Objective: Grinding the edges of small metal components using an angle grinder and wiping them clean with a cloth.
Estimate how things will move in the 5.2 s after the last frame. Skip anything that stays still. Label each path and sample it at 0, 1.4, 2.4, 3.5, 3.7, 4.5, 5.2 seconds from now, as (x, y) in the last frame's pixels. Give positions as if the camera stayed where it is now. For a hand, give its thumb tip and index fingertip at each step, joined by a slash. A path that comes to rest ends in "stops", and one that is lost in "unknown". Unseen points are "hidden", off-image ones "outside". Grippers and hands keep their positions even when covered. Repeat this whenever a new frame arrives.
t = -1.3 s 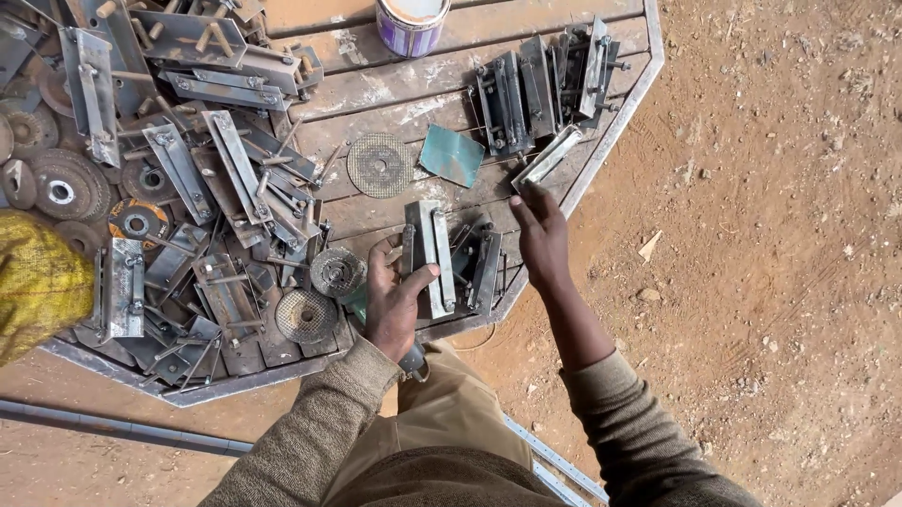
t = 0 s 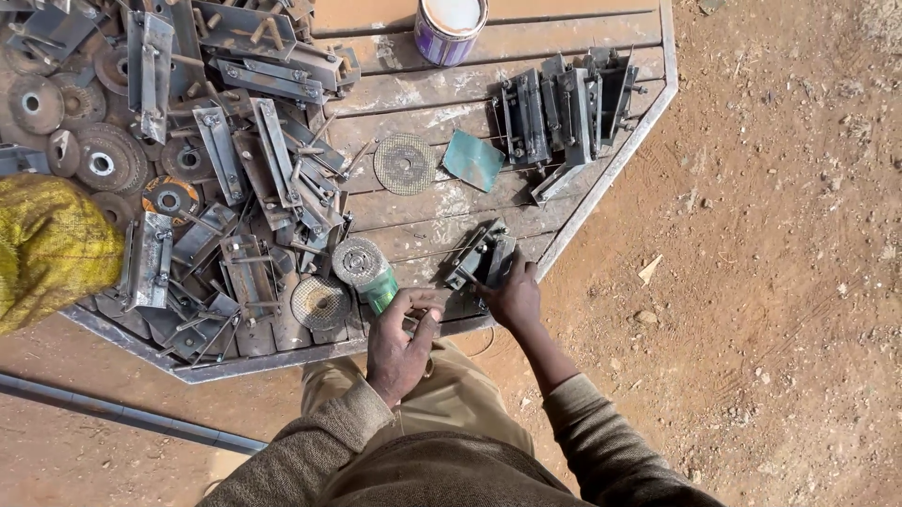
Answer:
bolted steel bracket pair: (499, 262) (548, 148) stops
dark bolted steel bracket: (474, 253) (466, 263) (585, 99) stops
dark steel angle bracket: hidden hidden hidden (260, 159) (269, 240) (240, 324) (234, 272)
left hand: (435, 312)/(437, 296) (414, 315)/(421, 301) (389, 334)/(394, 322) outside (12, 410)/(25, 390) (90, 403)/(99, 380) outside/(20, 279)
right hand: (470, 288)/(517, 253) (488, 269)/(458, 231) (474, 183)/(506, 153) (300, 155)/(307, 170) (288, 230)/(301, 235) (264, 323)/(284, 307) (283, 100)/(320, 84)

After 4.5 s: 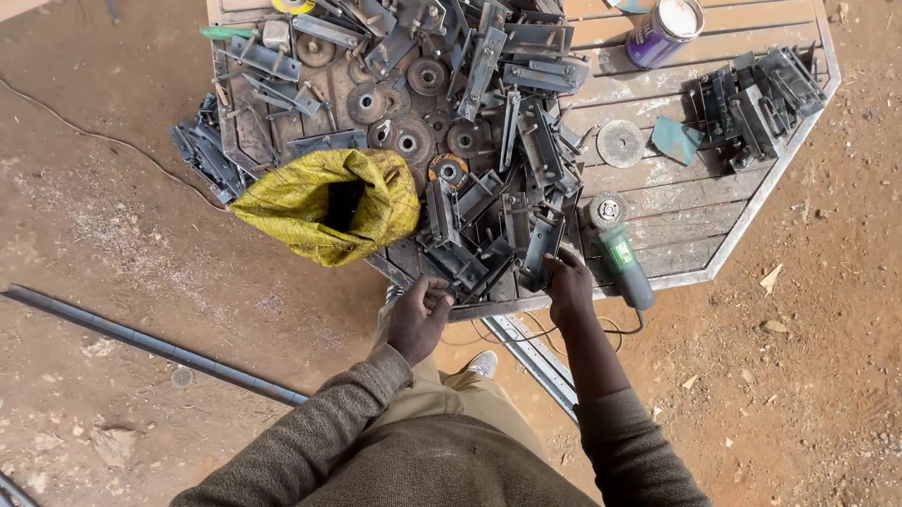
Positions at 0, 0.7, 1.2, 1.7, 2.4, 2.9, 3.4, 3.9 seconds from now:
dark steel angle bracket: (540, 249) (543, 211) stops
grey steel bracket pair with long bolts: (541, 76) (541, 76) (536, 81) (525, 78) (431, 159) (451, 144) (523, 216) (529, 230)
left hand: (448, 299)/(446, 285) (417, 198)/(423, 198) (407, 193)/(414, 195) (408, 183)/(414, 185) (427, 166)/(422, 176) (460, 167)/(436, 154) (492, 210)/(457, 157) (510, 197)/(513, 195)
right hand: (546, 255)/(552, 247) (564, 85)/(588, 75) (550, 89)/(567, 96) (508, 103)/(516, 107) (437, 224)/(444, 209) (483, 205)/(492, 191) (542, 200)/(511, 193) (567, 210)/(537, 187)

